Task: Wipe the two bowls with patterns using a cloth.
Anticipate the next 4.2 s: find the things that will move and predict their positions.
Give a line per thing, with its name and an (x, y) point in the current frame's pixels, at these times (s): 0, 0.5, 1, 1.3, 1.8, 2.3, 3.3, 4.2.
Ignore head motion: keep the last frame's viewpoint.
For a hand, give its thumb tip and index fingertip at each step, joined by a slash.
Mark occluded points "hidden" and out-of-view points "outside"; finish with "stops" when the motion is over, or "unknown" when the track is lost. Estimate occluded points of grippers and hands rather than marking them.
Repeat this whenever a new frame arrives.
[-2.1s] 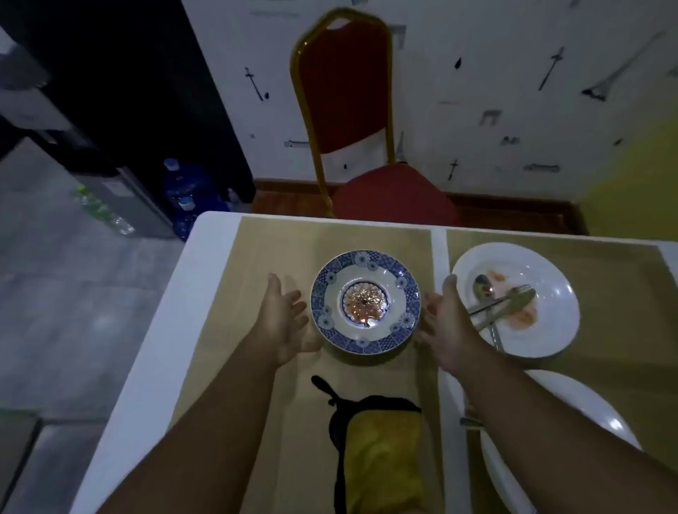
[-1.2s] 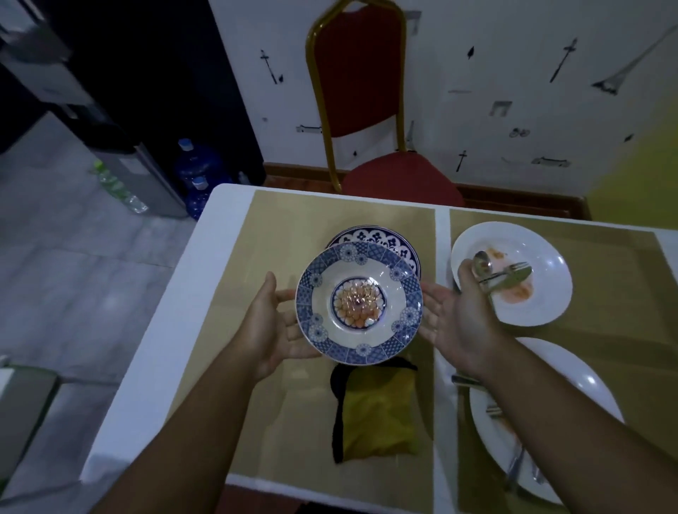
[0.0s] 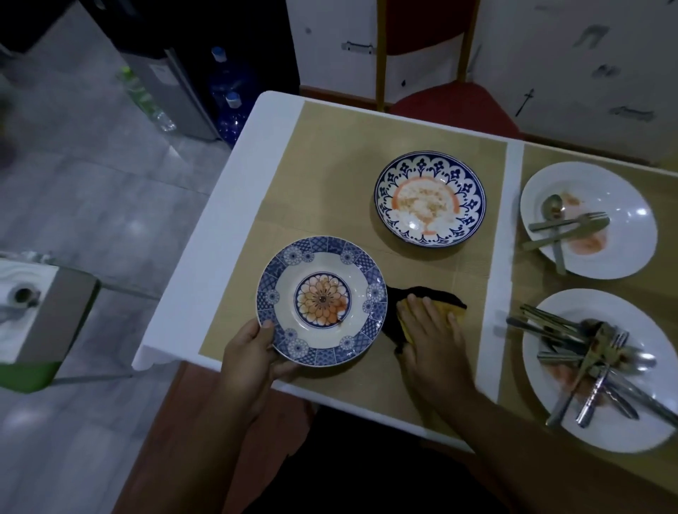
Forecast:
blue-rimmed floral bowl: (322, 301) (344, 300) (378, 300) (393, 309) (385, 297) (383, 295) (379, 293) (379, 285)
yellow and black cloth: (422, 316) (394, 278) (355, 321) (356, 297) (359, 328) (356, 336) (394, 337) (392, 330)
left hand: (270, 323)/(283, 314) (290, 318)/(304, 311) (314, 321)/(333, 315) (326, 316)/(345, 310) (320, 307)/(338, 301) (320, 304)/(340, 314) (315, 302)/(334, 300) (314, 280)/(324, 274)
right hand: (407, 346)/(401, 302) (399, 281)/(389, 254) (367, 351)/(341, 320) (368, 307)/(349, 280) (379, 343)/(354, 329) (372, 349)/(351, 330) (410, 348)/(386, 330) (420, 336)/(391, 318)

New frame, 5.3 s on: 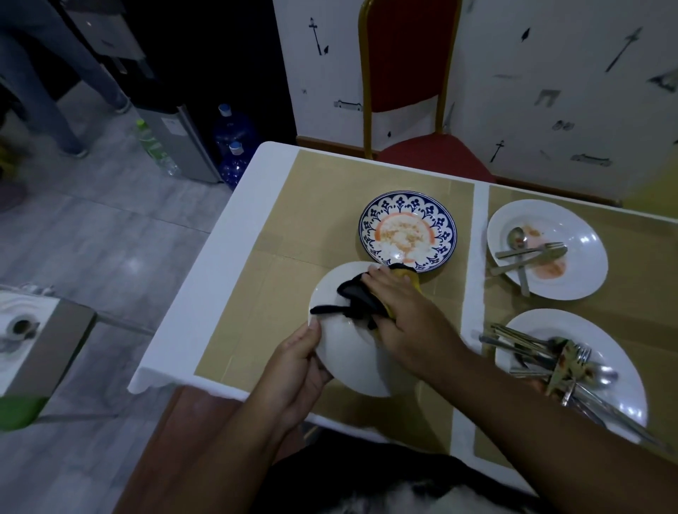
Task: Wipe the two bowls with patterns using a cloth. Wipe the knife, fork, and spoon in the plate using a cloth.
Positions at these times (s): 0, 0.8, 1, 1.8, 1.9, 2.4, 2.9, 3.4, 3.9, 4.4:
blue-rimmed floral bowl: (362, 331) (331, 317) (298, 296) (283, 307) stops
yellow and black cloth: (373, 295) (370, 320) (375, 326) (361, 329) (358, 331) (359, 333) (397, 353) (538, 390) (624, 407) (551, 385)
silver table knife: (558, 371) (558, 371) (558, 371) (558, 371) (558, 371) (558, 371) (558, 371) (558, 371) (558, 371) (575, 376)
left hand: (317, 319)/(340, 312) (282, 309)/(303, 303) (273, 295)/(282, 285) (267, 362)/(279, 350) (262, 371)/(276, 350) (305, 370)/(306, 333) (371, 366)/(380, 333) (484, 395)/(493, 363) (559, 401)/(530, 395) (536, 402)/(559, 408)
right hand: (380, 313)/(366, 268) (391, 340)/(365, 299) (392, 339)/(369, 303) (371, 349)/(355, 312) (351, 353)/(353, 312) (355, 354)/(354, 319) (410, 372)/(398, 344) (539, 404)/(536, 372) (616, 418)/(625, 386) (572, 411)/(558, 377)

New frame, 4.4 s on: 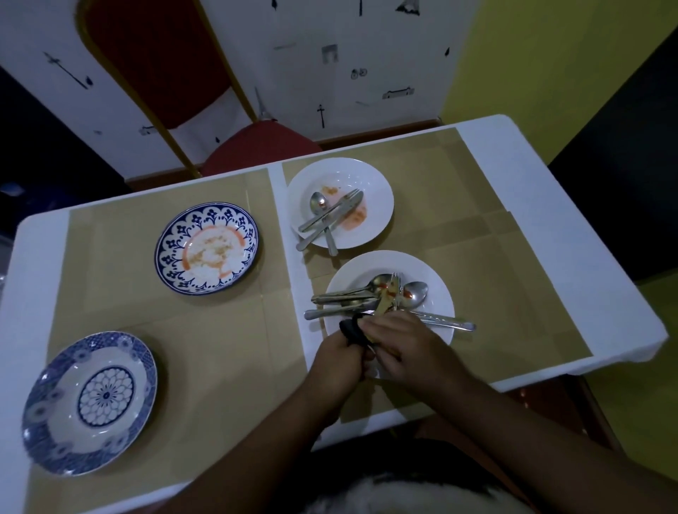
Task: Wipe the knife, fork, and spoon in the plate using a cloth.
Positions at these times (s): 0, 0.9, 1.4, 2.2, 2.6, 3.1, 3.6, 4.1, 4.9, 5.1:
yellow and black cloth: (358, 332) (377, 290) (354, 312) (368, 286) (342, 263) (243, 341) (241, 356) (243, 362) (350, 328) (397, 317)
silver table knife: (378, 311) (353, 319) (345, 336) (350, 330) (299, 326) (223, 363) (215, 365) (203, 379) stops
left hand: (358, 352)/(373, 348) (337, 329)/(353, 339) (337, 343)/(355, 344) (335, 347)/(349, 352) (294, 343)/(306, 342) (217, 377)/(222, 377) (209, 395)/(212, 388) (209, 426)/(202, 376) (322, 369)/(325, 334) (361, 360)/(363, 334)
right hand: (380, 345)/(361, 321) (392, 307)/(380, 273) (380, 333)/(358, 303) (391, 307)/(373, 277) (356, 276)/(345, 243) (251, 351)/(237, 323) (245, 385)/(237, 339) (264, 390)/(240, 353) (362, 353)/(353, 311) (401, 341)/(403, 301)

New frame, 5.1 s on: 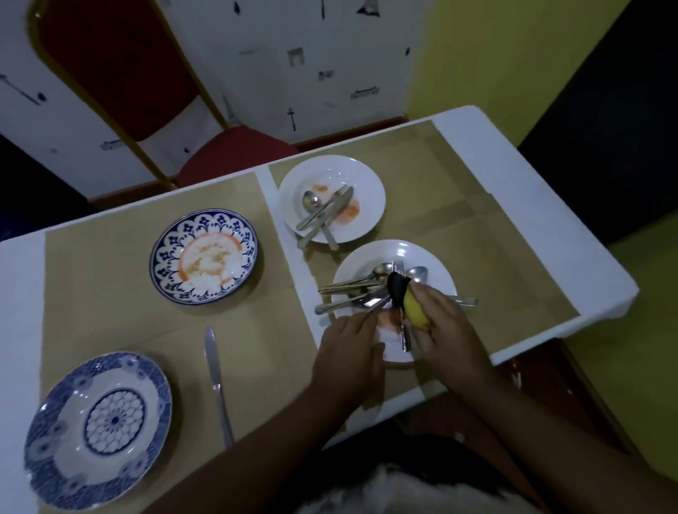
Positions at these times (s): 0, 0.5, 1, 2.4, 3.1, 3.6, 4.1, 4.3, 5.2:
yellow and black cloth: (408, 299) (436, 296) (394, 312) (370, 302) (392, 280) (377, 300) (396, 281) (417, 264) (360, 276)
silver fork: (403, 309) (405, 299) (410, 284) (359, 332) (366, 321) (368, 334) (366, 327) (369, 318) (335, 329)
left hand: (379, 345)/(376, 321) (414, 331)/(401, 328) (386, 329)/(399, 336) (347, 350)/(361, 345) (359, 331)/(374, 345) (369, 348)/(385, 345) (358, 349)/(379, 339) (351, 321)/(374, 334) (326, 344)/(337, 348)
right hand: (415, 322)/(413, 283) (438, 316)/(436, 280) (420, 332)/(392, 303) (395, 318)/(372, 298) (415, 303)/(398, 265) (406, 327)/(376, 296) (422, 304)/(400, 269) (440, 289)/(426, 248) (386, 296)/(359, 275)

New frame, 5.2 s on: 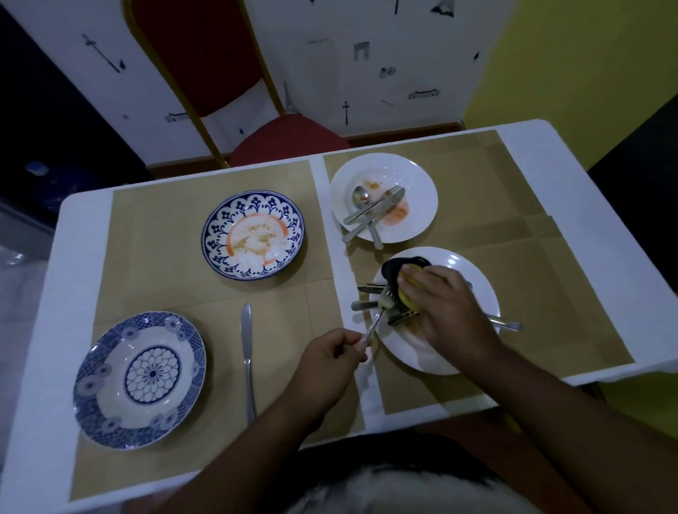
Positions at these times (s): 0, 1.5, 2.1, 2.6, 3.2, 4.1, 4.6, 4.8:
yellow and black cloth: (404, 280) (316, 338) (396, 315) (478, 305) (490, 300) (434, 291) (430, 303) (416, 309)
silver fork: (372, 329) (282, 344) stops
silver spoon: (417, 306) (417, 306) (417, 306) (440, 301) (445, 304) (422, 322) (429, 326) (428, 329)
left hand: (360, 342)/(371, 347) (294, 398)/(284, 347) (368, 352)/(365, 313) (411, 319)/(407, 312) (417, 321)/(429, 324) (401, 346)/(410, 336) (399, 336)/(416, 342) (398, 332)/(413, 342)
right hand: (428, 305)/(403, 278) (333, 367)/(314, 325) (410, 337)/(399, 298) (482, 327)/(485, 287) (485, 315)/(493, 280) (450, 319)/(437, 283) (450, 335)/(431, 292) (442, 338)/(419, 305)

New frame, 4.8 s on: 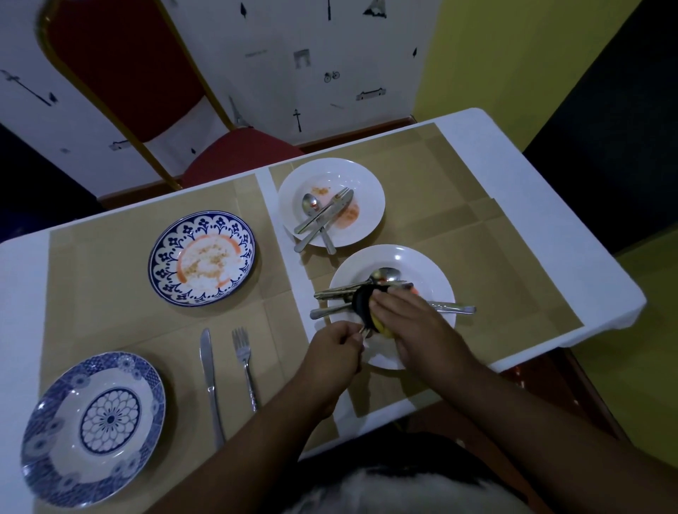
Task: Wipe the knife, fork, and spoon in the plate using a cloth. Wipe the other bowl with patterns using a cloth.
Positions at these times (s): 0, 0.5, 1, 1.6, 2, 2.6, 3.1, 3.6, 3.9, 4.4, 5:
yellow and black cloth: (371, 309) (392, 288) (394, 283) (377, 272) (301, 322) (305, 336) (309, 327) (313, 305) (280, 317) (217, 286) (229, 272)
silver spoon: (362, 332) (364, 322) (362, 320) (331, 313) (274, 364) (269, 362) stops
left hand: (356, 334)/(370, 342) (352, 335)/(368, 338) (353, 337)/(371, 332) (335, 337)/(346, 329) (277, 381)/(284, 373) (290, 395)/(277, 344) (292, 346)/(271, 307) (305, 334)/(310, 332) (258, 334)/(281, 324) (164, 296)/(215, 301) (173, 292)/(179, 291)
right hand: (398, 334)/(373, 304) (415, 310)/(400, 276) (416, 302)/(400, 263) (402, 296)/(384, 256) (326, 341)/(298, 303) (326, 357)/(301, 321) (325, 343)/(302, 305) (323, 313)/(297, 281) (277, 340)/(270, 294) (228, 303)/(206, 270) (238, 280)/(222, 253)

